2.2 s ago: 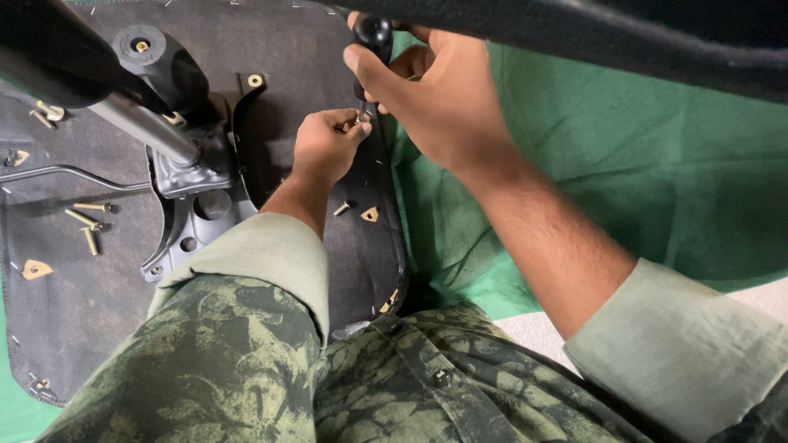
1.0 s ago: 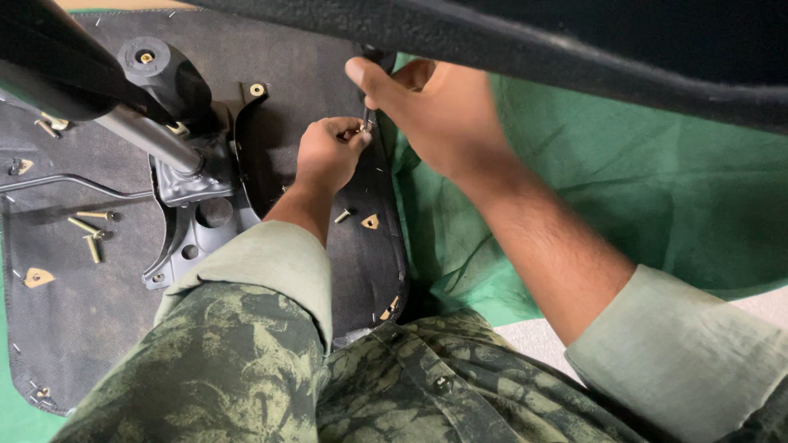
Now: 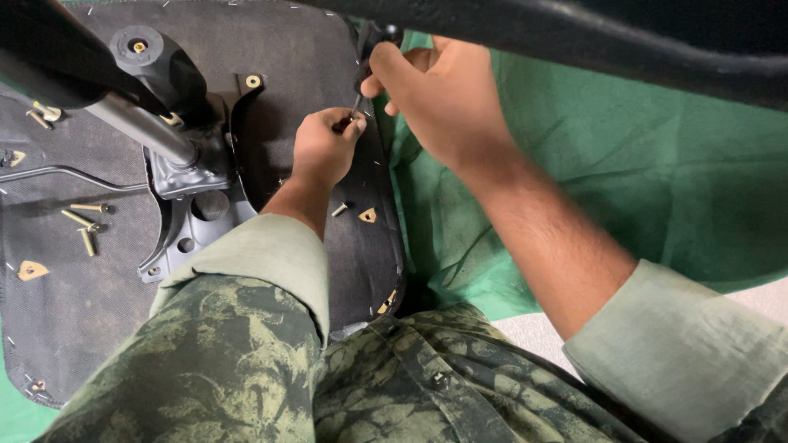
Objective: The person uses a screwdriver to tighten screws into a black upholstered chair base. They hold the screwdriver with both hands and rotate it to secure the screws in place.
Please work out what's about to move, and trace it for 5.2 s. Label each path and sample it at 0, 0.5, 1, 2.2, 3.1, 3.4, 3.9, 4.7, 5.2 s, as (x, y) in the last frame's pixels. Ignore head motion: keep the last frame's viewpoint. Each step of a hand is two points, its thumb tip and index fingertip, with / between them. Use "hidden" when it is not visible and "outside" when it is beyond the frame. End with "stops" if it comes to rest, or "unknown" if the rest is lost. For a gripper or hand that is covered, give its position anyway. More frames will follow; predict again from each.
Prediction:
black-handled screwdriver: (372, 57) (360, 55) (370, 62) (370, 66) (367, 72) (375, 67) (367, 76) (373, 71) (380, 62)
small metal screw: (356, 118) (363, 118) (361, 119) (362, 119) (360, 122) (359, 121) (361, 128) (365, 133) (367, 135)
left hand: (362, 122)/(360, 122) (367, 124)/(367, 120) (365, 125)/(364, 122) (368, 123)/(368, 119) (370, 127)/(366, 121) (369, 126)/(363, 121) (372, 134)/(370, 133) (373, 142)/(372, 133) (374, 146)/(368, 139)
right hand: (379, 57)/(373, 31) (346, 74)/(358, 29) (357, 60)/(368, 65) (363, 55)/(367, 28) (366, 49)/(377, 38) (383, 46)/(388, 44) (367, 58)/(376, 58) (369, 55)/(370, 19) (360, 64)/(375, 19)

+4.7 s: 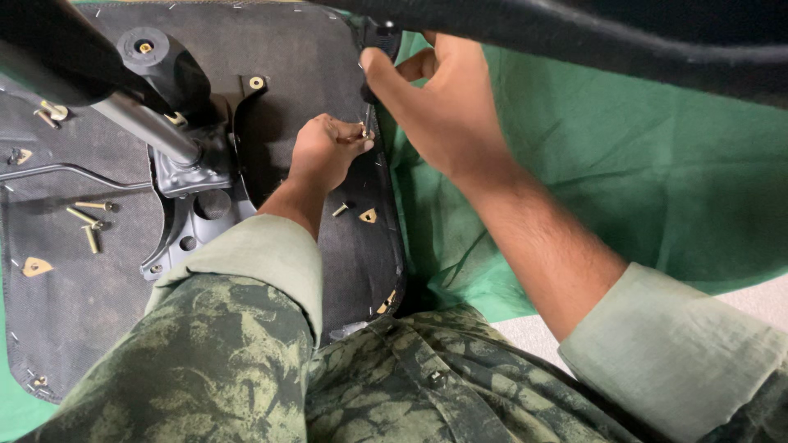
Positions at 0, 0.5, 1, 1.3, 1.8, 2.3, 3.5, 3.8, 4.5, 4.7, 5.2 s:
black-handled screwdriver: (373, 71) (380, 63) (381, 63) (378, 64) (378, 73) (377, 75) (379, 83) (375, 86) (381, 79) (387, 74) (391, 72)
right hand: (369, 56)/(371, 21) (360, 65)/(375, 20) (363, 74)/(377, 51) (362, 75)/(366, 39) (367, 56)/(371, 31) (366, 55)/(374, 36) (369, 57)/(382, 46) (379, 62)/(400, 66) (381, 48)/(381, 43) (369, 55)/(386, 65) (377, 68)/(389, 62)

